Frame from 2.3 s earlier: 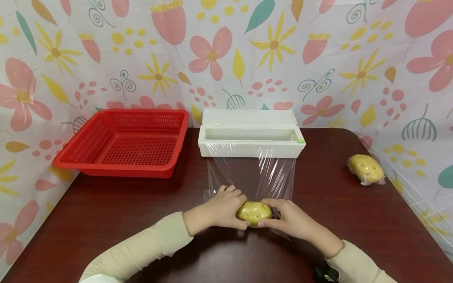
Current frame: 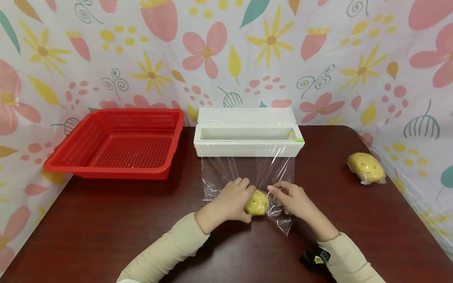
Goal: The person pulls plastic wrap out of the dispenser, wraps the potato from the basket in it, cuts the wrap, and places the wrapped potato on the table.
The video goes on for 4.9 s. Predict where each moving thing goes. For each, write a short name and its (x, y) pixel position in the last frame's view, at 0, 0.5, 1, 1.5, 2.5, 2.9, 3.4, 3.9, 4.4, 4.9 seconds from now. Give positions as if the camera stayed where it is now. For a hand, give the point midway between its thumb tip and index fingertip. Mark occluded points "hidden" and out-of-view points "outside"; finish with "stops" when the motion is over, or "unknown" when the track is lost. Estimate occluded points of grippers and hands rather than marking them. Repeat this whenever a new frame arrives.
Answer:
yellow potato: (256, 203) (255, 202) (255, 202) (254, 201) (251, 200) (250, 198) (249, 198) (250, 194) (250, 190) (250, 187)
left hand: (259, 206) (259, 204) (258, 205) (258, 204) (255, 202) (255, 200) (252, 200) (253, 198) (253, 193) (253, 190)
right hand: (276, 191) (281, 188) (289, 177) (291, 169) (257, 202) (256, 200) (254, 199) (255, 193) (258, 191) (259, 188)

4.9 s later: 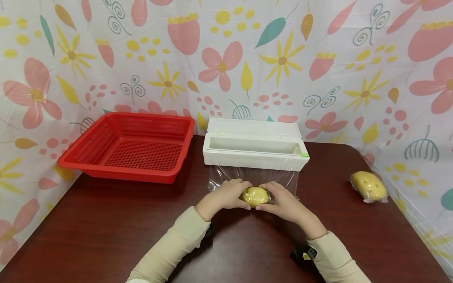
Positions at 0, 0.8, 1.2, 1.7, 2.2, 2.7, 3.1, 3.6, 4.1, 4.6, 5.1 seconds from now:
yellow potato: (256, 196) (255, 190) (256, 188) (256, 185) (256, 183) (255, 181) (255, 179) stops
left hand: (259, 198) (258, 190) (260, 189) (261, 185) (258, 184) (259, 182) (260, 180) (260, 177) (256, 176) stops
right hand: (265, 197) (263, 189) (265, 185) (267, 182) (267, 179) (266, 175) (265, 176) stops

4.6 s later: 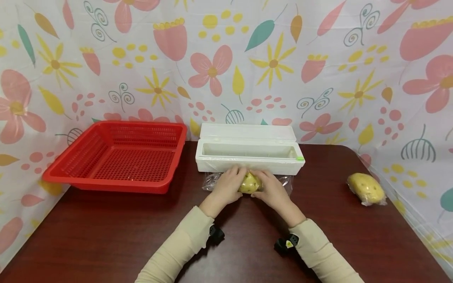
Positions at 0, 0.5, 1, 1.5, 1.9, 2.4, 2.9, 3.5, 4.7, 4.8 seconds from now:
yellow potato: (249, 182) (249, 182) (248, 180) (248, 177) (247, 177) (247, 176) (246, 179) (249, 179) (256, 182) (260, 182)
clear plastic wrap sheet: (249, 178) (249, 179) (248, 178) (248, 176) (248, 176) (248, 176) (248, 178) (249, 178) (256, 182) (267, 185)
left hand: (252, 182) (250, 183) (253, 181) (252, 180) (252, 180) (253, 180) (253, 182) (251, 182) (254, 176) (256, 174)
right hand: (258, 183) (259, 184) (258, 182) (258, 181) (258, 181) (258, 180) (257, 183) (257, 179) (276, 168) (279, 167)

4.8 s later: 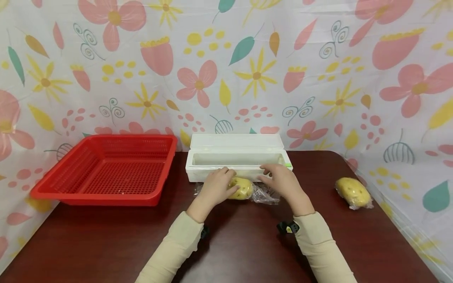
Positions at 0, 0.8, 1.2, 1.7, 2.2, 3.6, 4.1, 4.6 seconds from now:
green slide cutter: (288, 165) (288, 165) (288, 165) (288, 165) (289, 166) (288, 166) (286, 166) (271, 165)
left hand: (244, 181) (267, 158) (279, 154) (293, 159) (299, 163) (295, 166) (293, 167) (282, 167)
right hand: (266, 173) (288, 159) (294, 159) (292, 163) stops

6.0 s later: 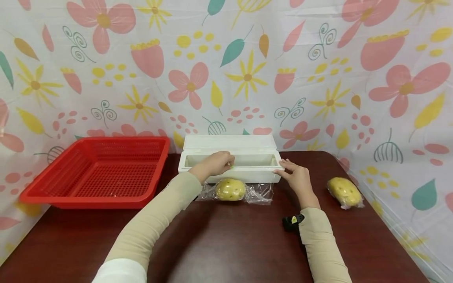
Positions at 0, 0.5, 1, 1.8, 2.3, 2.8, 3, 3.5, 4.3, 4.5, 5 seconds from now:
green slide cutter: (231, 166) (208, 165) hidden hidden hidden hidden hidden (182, 166) stops
left hand: (238, 168) (217, 168) (203, 167) (191, 165) (190, 166) (195, 165) (201, 163) (222, 178) (231, 190) (231, 190) (230, 194)
right hand: (284, 165) (285, 165) (285, 167) (285, 166) (284, 165) (283, 163) (279, 161) (256, 168) (240, 189) (241, 189) (242, 193)

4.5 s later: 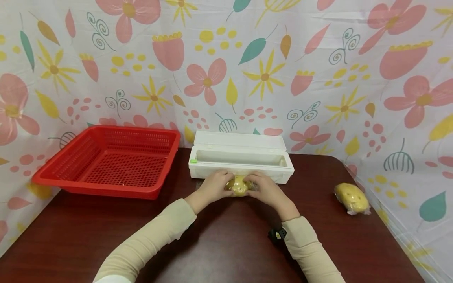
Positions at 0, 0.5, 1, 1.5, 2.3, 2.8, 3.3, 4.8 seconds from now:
yellow potato: (239, 186) (239, 192) (238, 195) (238, 196) (238, 196) (239, 196) (238, 196) (237, 205)
clear plastic wrap sheet: (239, 186) (239, 192) (238, 197) (238, 197) (238, 197) (239, 196) (238, 196) (237, 207)
left hand: (241, 188) (241, 192) (241, 197) (247, 187) (243, 196) (242, 197) (242, 197) (241, 207)
right hand: (252, 187) (253, 191) (253, 196) (251, 197) (251, 198) (250, 194) (250, 195) (250, 205)

